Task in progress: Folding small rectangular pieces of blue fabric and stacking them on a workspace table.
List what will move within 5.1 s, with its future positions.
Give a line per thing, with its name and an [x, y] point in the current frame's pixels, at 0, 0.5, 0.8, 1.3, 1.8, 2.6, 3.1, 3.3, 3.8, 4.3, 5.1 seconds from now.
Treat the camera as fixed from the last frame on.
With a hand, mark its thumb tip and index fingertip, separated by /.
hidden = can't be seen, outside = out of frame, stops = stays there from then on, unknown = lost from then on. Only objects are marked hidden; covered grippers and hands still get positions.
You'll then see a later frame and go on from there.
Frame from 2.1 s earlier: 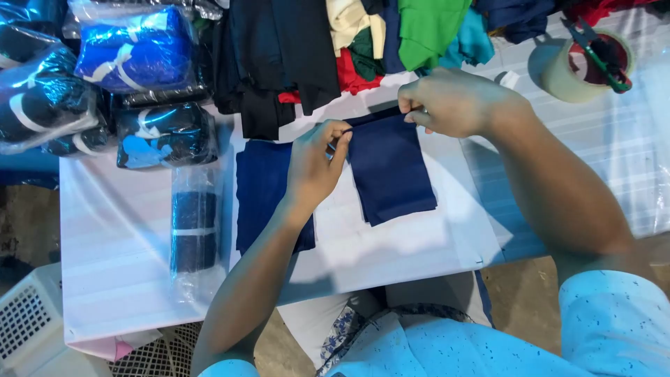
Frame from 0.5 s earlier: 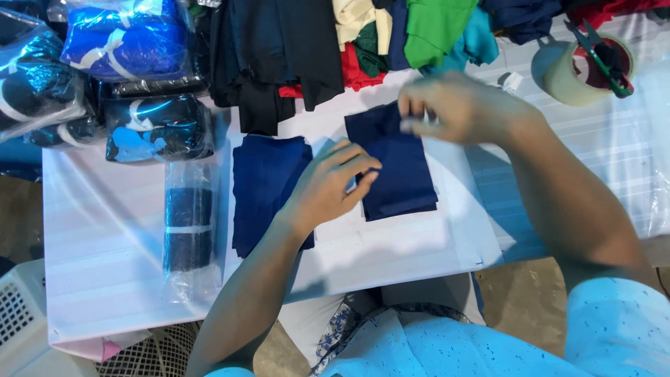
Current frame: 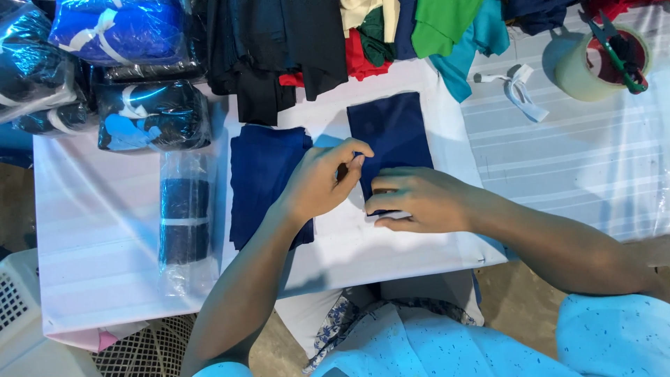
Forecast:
left hand: [358, 160]/[373, 156] [364, 189]/[369, 182] [378, 184]/[384, 156] [380, 178]/[382, 173] [377, 169]/[385, 158] [377, 193]/[387, 180] [372, 170]/[369, 134] [377, 177]/[366, 127] [383, 213]/[366, 126] [386, 208]/[367, 123] [303, 253]/[292, 231]
right hand: [377, 221]/[371, 214] [389, 192]/[391, 191] [391, 188]/[391, 181] [391, 191]/[388, 171] [404, 189]/[394, 160] [428, 182]/[422, 180] [410, 144]/[408, 131] [404, 148]/[401, 118] [378, 199]/[375, 124] [379, 202]/[374, 122] [377, 181]/[372, 112]

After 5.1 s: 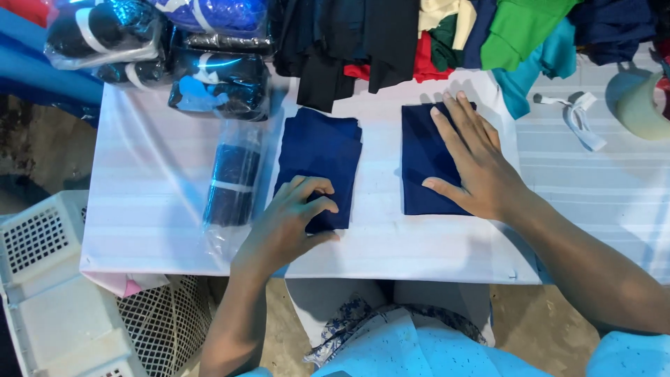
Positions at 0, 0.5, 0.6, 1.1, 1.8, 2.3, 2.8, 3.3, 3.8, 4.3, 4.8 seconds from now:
navy blue fabric piece: [318, 170] [315, 166] [313, 168] [415, 197] [417, 168] [410, 163] [435, 162] [440, 153] [431, 147] [447, 148] [459, 189]
left hand: [338, 237]/[333, 213] [277, 185]/[290, 179] [268, 176]/[279, 175] [428, 154]/[437, 171] [415, 122]/[427, 119] [386, 103]/[388, 87] [439, 163]/[437, 154] [418, 136]/[419, 136] [410, 130]/[421, 139] [429, 150]/[462, 131] [441, 186]/[457, 140]
right hand: [424, 179]/[433, 112] [424, 182]/[425, 117] [424, 181]/[424, 119] [427, 215]/[421, 180] [430, 177]/[443, 175] [449, 171]/[440, 168] [466, 164]/[457, 145] [476, 126]/[477, 151] [481, 128]/[480, 105] [452, 151]/[465, 151] [476, 162]/[474, 163]

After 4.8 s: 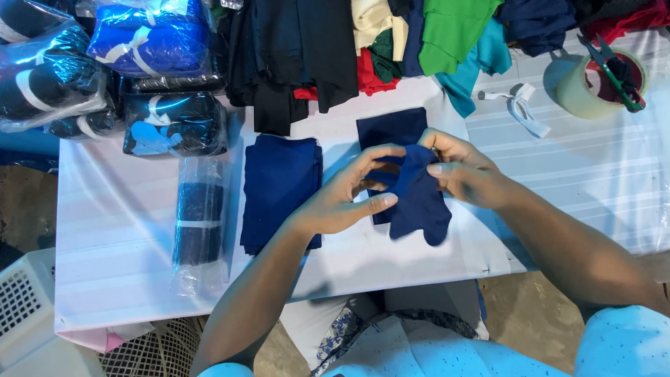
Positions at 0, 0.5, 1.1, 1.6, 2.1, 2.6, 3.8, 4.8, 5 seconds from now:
navy blue fabric piece: [417, 195] [402, 181] [401, 184] [404, 180] [404, 180] [402, 180] [399, 163] stops
left hand: [395, 197]/[404, 150] [379, 168]/[387, 139] [370, 168]/[375, 159] [361, 147]/[361, 129] [360, 148]/[359, 130] [362, 149]/[361, 129] [370, 193]/[382, 190] [370, 197]/[388, 185] [374, 205]/[387, 195]
right hand: [426, 168]/[425, 169] [416, 171]/[427, 167] [443, 185]/[442, 168] [435, 131]/[431, 152] [413, 137]/[417, 124] [413, 138]/[415, 136] [390, 203]/[402, 187] [395, 186]/[394, 198] [398, 183]/[396, 193]

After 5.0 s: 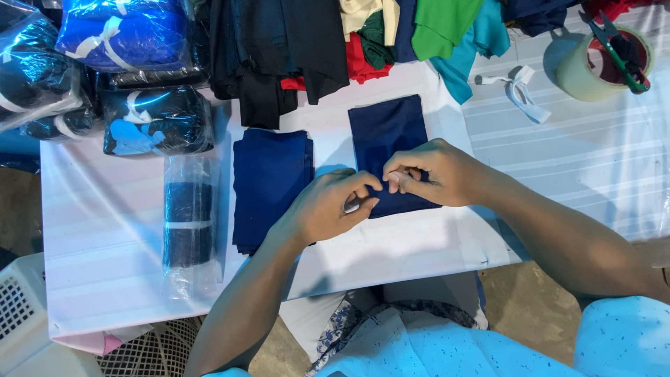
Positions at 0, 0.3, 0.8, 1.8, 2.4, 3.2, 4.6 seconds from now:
left hand: [369, 200]/[382, 189] [366, 177]/[375, 172] [374, 184]/[369, 156] [405, 191]/[371, 119] [405, 194]/[372, 115] [389, 188]/[378, 129] [294, 246]/[290, 242]
right hand: [393, 177]/[391, 187] [383, 206]/[387, 192] [395, 161]/[384, 161] [380, 174]/[375, 121] [382, 171]/[383, 109] [384, 192]/[385, 108] [378, 181]/[369, 120]

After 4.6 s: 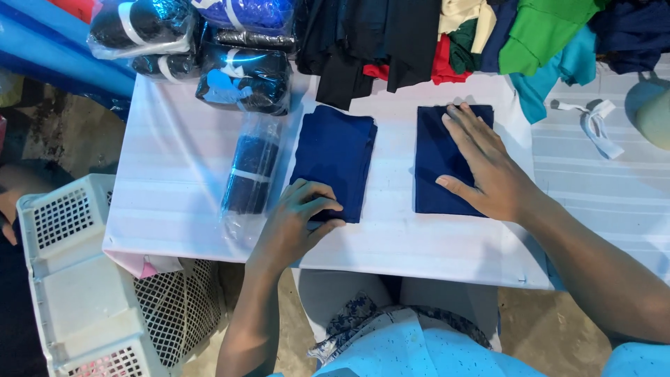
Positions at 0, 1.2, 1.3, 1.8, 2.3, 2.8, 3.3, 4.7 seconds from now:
navy blue fabric piece: [331, 165] [334, 158] [330, 152] [322, 172] [437, 193] [437, 150] [462, 169] [447, 192]
left hand: [341, 218]/[338, 214] [327, 192]/[322, 180] [316, 182]/[312, 179] [280, 142]/[288, 129] [464, 143]/[493, 123] [404, 99]/[423, 81] [386, 129]/[414, 71] [428, 156]/[428, 154]
right hand: [435, 177]/[441, 117] [438, 174]/[438, 122] [437, 174]/[437, 122] [437, 176]/[436, 123] [444, 213]/[445, 198] [474, 157]/[466, 149] [508, 153]/[478, 145] [489, 198]/[503, 181]

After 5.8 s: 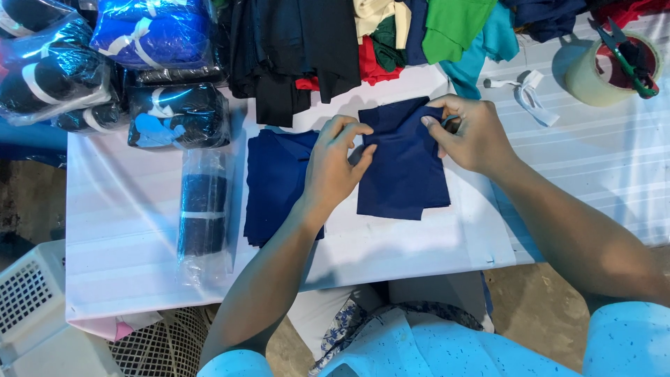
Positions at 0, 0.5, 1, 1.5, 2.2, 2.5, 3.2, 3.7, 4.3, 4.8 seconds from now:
left hand: [372, 144]/[372, 131] [386, 157]/[382, 120] [386, 161]/[386, 123] [371, 223]/[375, 197] [372, 191]/[386, 176] [376, 177]/[389, 161] [389, 200]/[399, 178] [385, 154]/[386, 124] [400, 188]/[377, 115] [401, 197]/[377, 117]
right hand: [431, 122]/[423, 115] [433, 120]/[426, 103] [429, 105]/[433, 86] [407, 217]/[406, 208] [403, 217]/[402, 199] [409, 196]/[409, 191] [439, 187]/[431, 180] [445, 117]/[448, 102] [432, 109]/[435, 104] [431, 98]/[434, 93]

